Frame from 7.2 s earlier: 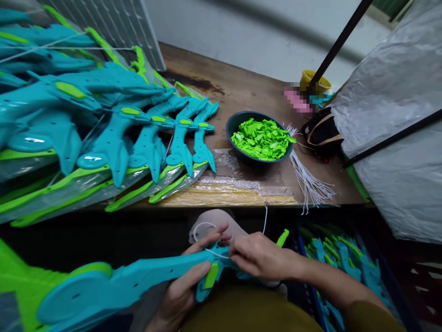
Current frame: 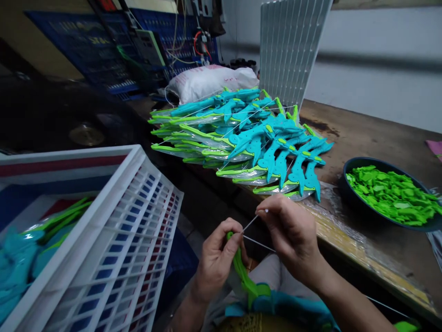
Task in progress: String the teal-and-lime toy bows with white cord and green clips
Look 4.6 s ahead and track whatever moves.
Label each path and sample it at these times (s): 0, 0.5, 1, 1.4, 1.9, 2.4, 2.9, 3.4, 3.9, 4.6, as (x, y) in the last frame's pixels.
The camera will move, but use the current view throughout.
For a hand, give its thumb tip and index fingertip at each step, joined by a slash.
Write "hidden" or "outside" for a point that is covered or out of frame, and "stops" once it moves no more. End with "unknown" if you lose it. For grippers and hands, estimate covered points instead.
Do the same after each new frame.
teal-and-lime toy bow: (297, 307) (296, 300) (297, 300) (293, 302) (291, 302) (286, 302) (287, 301) (290, 306) (295, 310) (298, 146)
white cord: (266, 247) (338, 274) (338, 274) (331, 269) (323, 265) (318, 262) (319, 264) (330, 269) (349, 299) hidden
left hand: (239, 233)/(241, 235) (241, 230)/(244, 238) (242, 227)/(243, 240) (245, 226)/(244, 238) (245, 225)/(245, 237) (245, 223)/(239, 241) (246, 225)/(243, 242) (248, 224)/(242, 242) (240, 227)/(235, 243) (114, 105)/(132, 122)
right hand: (264, 214)/(259, 220) (245, 231)/(250, 235) (247, 231)/(251, 239) (252, 233)/(246, 240) (251, 229)/(248, 236) (255, 230)/(251, 238) (248, 234)/(245, 236) (261, 241)/(263, 249) (266, 262)/(267, 280) (243, 288)/(236, 292)

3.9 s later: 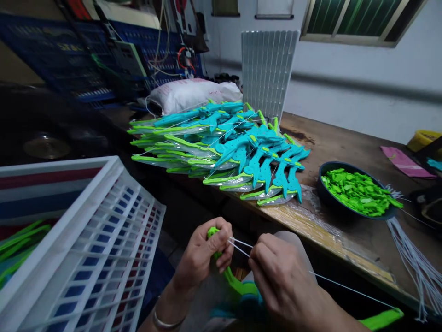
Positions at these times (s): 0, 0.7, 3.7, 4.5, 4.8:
teal-and-lime toy bow: (283, 304) (280, 152) (243, 126) stops
teal-and-lime toy bow: hidden hidden (275, 171) (285, 202) (289, 209)
left hand: (227, 228)/(224, 244) (102, 119)/(122, 135) (281, 160)/(279, 170) (292, 208)/(283, 199) (294, 213)/(289, 205)
right hand: (253, 257)/(254, 275) (231, 273)/(225, 282) (351, 194)/(346, 197) (337, 184)/(339, 181) (333, 183)/(331, 180)

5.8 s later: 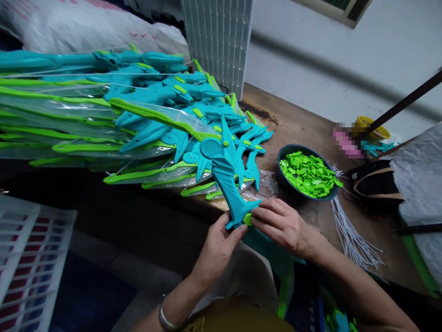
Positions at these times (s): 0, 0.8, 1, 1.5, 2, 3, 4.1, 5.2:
teal-and-lime toy bow: (243, 217) (244, 226) (242, 227) (229, 221) (201, 195) (233, 212) (239, 212) (241, 221)
green plastic clip: (249, 219) (249, 230) (245, 231) (229, 227) hidden hidden hidden hidden
green plastic clip: hidden hidden hidden hidden hidden (235, 216) (238, 216) (242, 228)
left hand: (248, 222)/(248, 208) (248, 232)/(245, 219) (246, 232)/(242, 220) (235, 231)/(229, 210) (205, 197)/(202, 179) (202, 205)/(238, 202) (239, 223)/(246, 204) (243, 227)/(245, 212)
right hand: (258, 230)/(249, 225) (253, 226)/(253, 216) (250, 230)/(252, 222) (287, 168)/(290, 167) (290, 162)/(292, 164) (245, 231)/(236, 232) (257, 240)/(235, 228) (252, 239)/(255, 235)

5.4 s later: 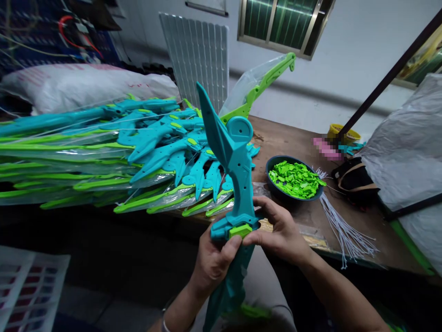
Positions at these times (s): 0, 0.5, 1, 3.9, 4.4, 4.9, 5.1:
teal-and-lime toy bow: (238, 226) (235, 228) (235, 233) hidden (222, 289) (212, 280) (165, 278)
green plastic clip: (240, 231) (235, 234) (237, 238) hidden (222, 298) (211, 288) (164, 286)
white cord: hidden hidden hidden (261, 282) (252, 253) (266, 247) (323, 230)
left hand: (241, 232)/(243, 218) (235, 234)/(234, 220) (237, 238)/(237, 223) unknown
right hand: (241, 242)/(245, 203) (235, 248)/(243, 202) (238, 249)/(236, 218) (261, 239)/(256, 248) (256, 196)/(260, 196) (289, 192)/(286, 190) (361, 211)/(373, 204)

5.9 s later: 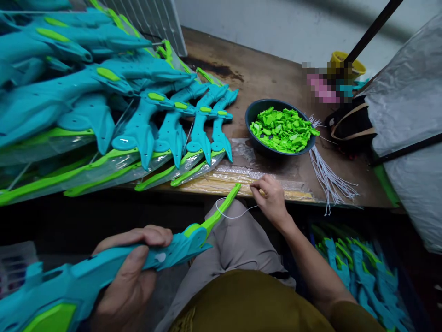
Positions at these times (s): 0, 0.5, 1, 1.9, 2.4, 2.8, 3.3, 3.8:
teal-and-lime toy bow: (55, 300) (53, 298) (59, 296) (190, 255) (229, 268) (226, 279) (219, 306) (196, 313)
green plastic clip: (52, 319) (51, 316) (55, 312) (189, 266) (230, 275) hidden hidden hidden
white cord: (231, 217) (230, 216) (230, 216) hidden hidden (277, 226) (239, 278) (213, 273)
left hand: (153, 242)/(143, 241) (151, 241)/(140, 240) (153, 243)/(139, 242) outside/(132, 245) (19, 282)/(67, 271) unknown
right hand: (254, 184)/(251, 189) (246, 184)/(244, 188) (239, 185)/(238, 185) unknown

